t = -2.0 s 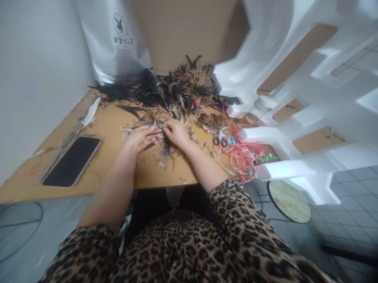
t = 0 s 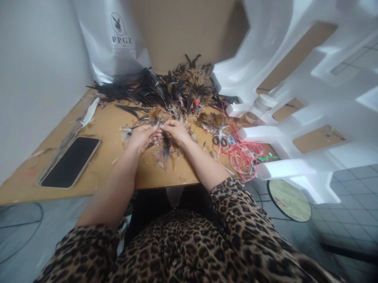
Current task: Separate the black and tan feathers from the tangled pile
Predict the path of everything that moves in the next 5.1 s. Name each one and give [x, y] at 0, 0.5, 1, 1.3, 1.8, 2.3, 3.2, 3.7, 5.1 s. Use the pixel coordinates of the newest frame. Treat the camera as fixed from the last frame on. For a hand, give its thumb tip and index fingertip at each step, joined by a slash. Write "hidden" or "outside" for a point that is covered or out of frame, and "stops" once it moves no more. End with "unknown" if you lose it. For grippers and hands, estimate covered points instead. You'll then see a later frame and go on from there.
bunch of tan feathers: [157, 117] [159, 117] [146, 114] [147, 114] [151, 115] [157, 118] [158, 117] [142, 112] [157, 118]
left hand: [158, 127]/[159, 129] [160, 130]/[160, 132] [150, 123]/[151, 125] [151, 124]/[152, 125] [155, 127]/[156, 127] [160, 130]/[161, 130] [160, 128]/[160, 130] [147, 122]/[148, 124] [158, 129]/[159, 130]
right hand: [159, 125]/[164, 128] [158, 125]/[165, 128] [163, 133]/[162, 133] [161, 135]/[162, 132] [166, 122]/[167, 124] [163, 122]/[164, 124] [160, 124]/[163, 127] [159, 132]/[159, 133] [161, 123]/[165, 124]

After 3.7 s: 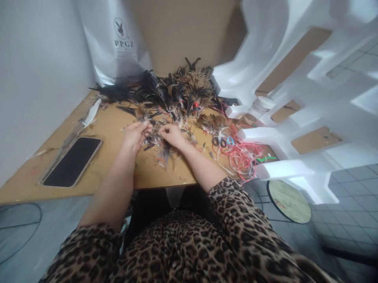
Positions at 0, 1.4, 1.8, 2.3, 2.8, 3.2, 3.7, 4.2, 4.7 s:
bunch of tan feathers: [143, 113] [157, 119] [160, 118] [155, 119] [155, 119] [155, 118] [157, 118] [160, 119] [163, 121]
left hand: [148, 122]/[149, 125] [159, 130]/[159, 131] [160, 131]/[159, 132] [158, 129]/[157, 130] [159, 131]/[157, 132] [158, 129]/[156, 130] [160, 130]/[159, 132] [163, 133]/[163, 136] [165, 136]/[165, 138]
right hand: [160, 133]/[159, 133] [162, 124]/[166, 125] [161, 124]/[164, 125] [159, 126]/[165, 130] [159, 126]/[163, 128] [160, 126]/[164, 129] [159, 126]/[163, 129] [160, 127]/[166, 131] [158, 129]/[167, 132]

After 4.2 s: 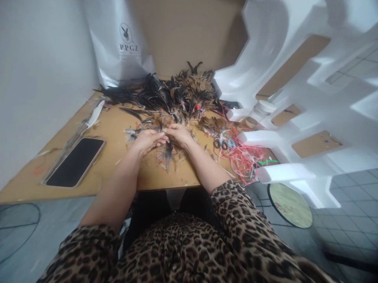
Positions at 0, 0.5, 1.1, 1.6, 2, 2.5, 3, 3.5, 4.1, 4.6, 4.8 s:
bunch of tan feathers: [162, 121] [165, 123] [166, 123] [150, 117] [152, 117] [158, 121] [160, 120] [161, 121] [163, 120] stops
left hand: [165, 135]/[166, 138] [167, 138]/[167, 140] [166, 136]/[166, 139] [156, 126]/[157, 129] [157, 126]/[158, 129] [162, 130]/[161, 134] [163, 132]/[162, 135] [165, 133]/[164, 136] stops
right hand: [163, 129]/[168, 133] [161, 131]/[169, 134] [160, 129]/[168, 132] [167, 135]/[170, 138] [168, 136]/[168, 138] [165, 126]/[168, 128] [162, 128]/[164, 129] [162, 128]/[166, 130] [161, 131]/[165, 133] stops

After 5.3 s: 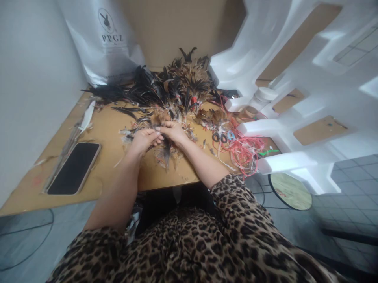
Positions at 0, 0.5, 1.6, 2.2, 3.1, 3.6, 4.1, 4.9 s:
bunch of tan feathers: [159, 118] [160, 116] [162, 118] [160, 119] [158, 115] [170, 128] [162, 116] [163, 116]
left hand: [161, 134]/[162, 137] [161, 131]/[161, 135] [164, 130]/[165, 132] [159, 132]/[159, 135] [156, 128]/[158, 131] [168, 142]/[168, 146] [159, 130]/[161, 130] [160, 131]/[162, 131]
right hand: [156, 128]/[163, 132] [162, 123]/[163, 127] [169, 133]/[168, 132] [167, 131]/[167, 133] [161, 130]/[161, 132] [165, 133]/[167, 134] [157, 128]/[161, 131] [157, 128]/[158, 129]

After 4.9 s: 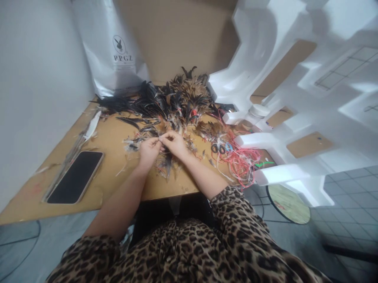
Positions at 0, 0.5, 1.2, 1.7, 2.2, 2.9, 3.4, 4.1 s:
bunch of tan feathers: [166, 128] [170, 126] [204, 128] [208, 128] stops
left hand: [163, 141]/[164, 141] [166, 142]/[165, 140] [144, 133]/[144, 130] [133, 124]/[133, 121] [129, 129]/[130, 127] [131, 129]/[132, 127] [140, 131]/[141, 129] [136, 129]/[137, 126]
right hand: [160, 138]/[161, 140] [164, 136]/[164, 134] [194, 133]/[191, 130] [186, 128]/[186, 125] [166, 124]/[164, 123] [160, 131]/[164, 128] [157, 133]/[158, 134] [161, 120]/[161, 121]

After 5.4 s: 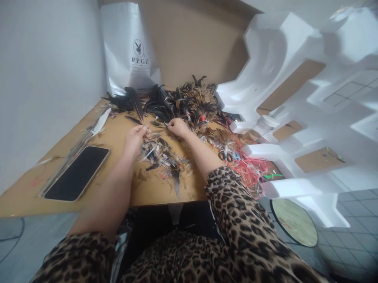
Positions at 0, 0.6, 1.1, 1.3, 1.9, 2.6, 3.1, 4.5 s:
bunch of long black feathers: [136, 105] [143, 104] [162, 106] [149, 102] [133, 102] [158, 106] [155, 104] [141, 104]
left hand: [148, 128]/[148, 128] [152, 129]/[153, 130] [158, 134]/[157, 133] [149, 128]/[148, 129] [146, 126]/[145, 128] [158, 134]/[157, 134] [156, 133]/[156, 132] [148, 128]/[147, 130]
right hand: [170, 127]/[170, 128] [167, 116]/[171, 119] [163, 116]/[166, 119] [158, 114]/[159, 117] unknown

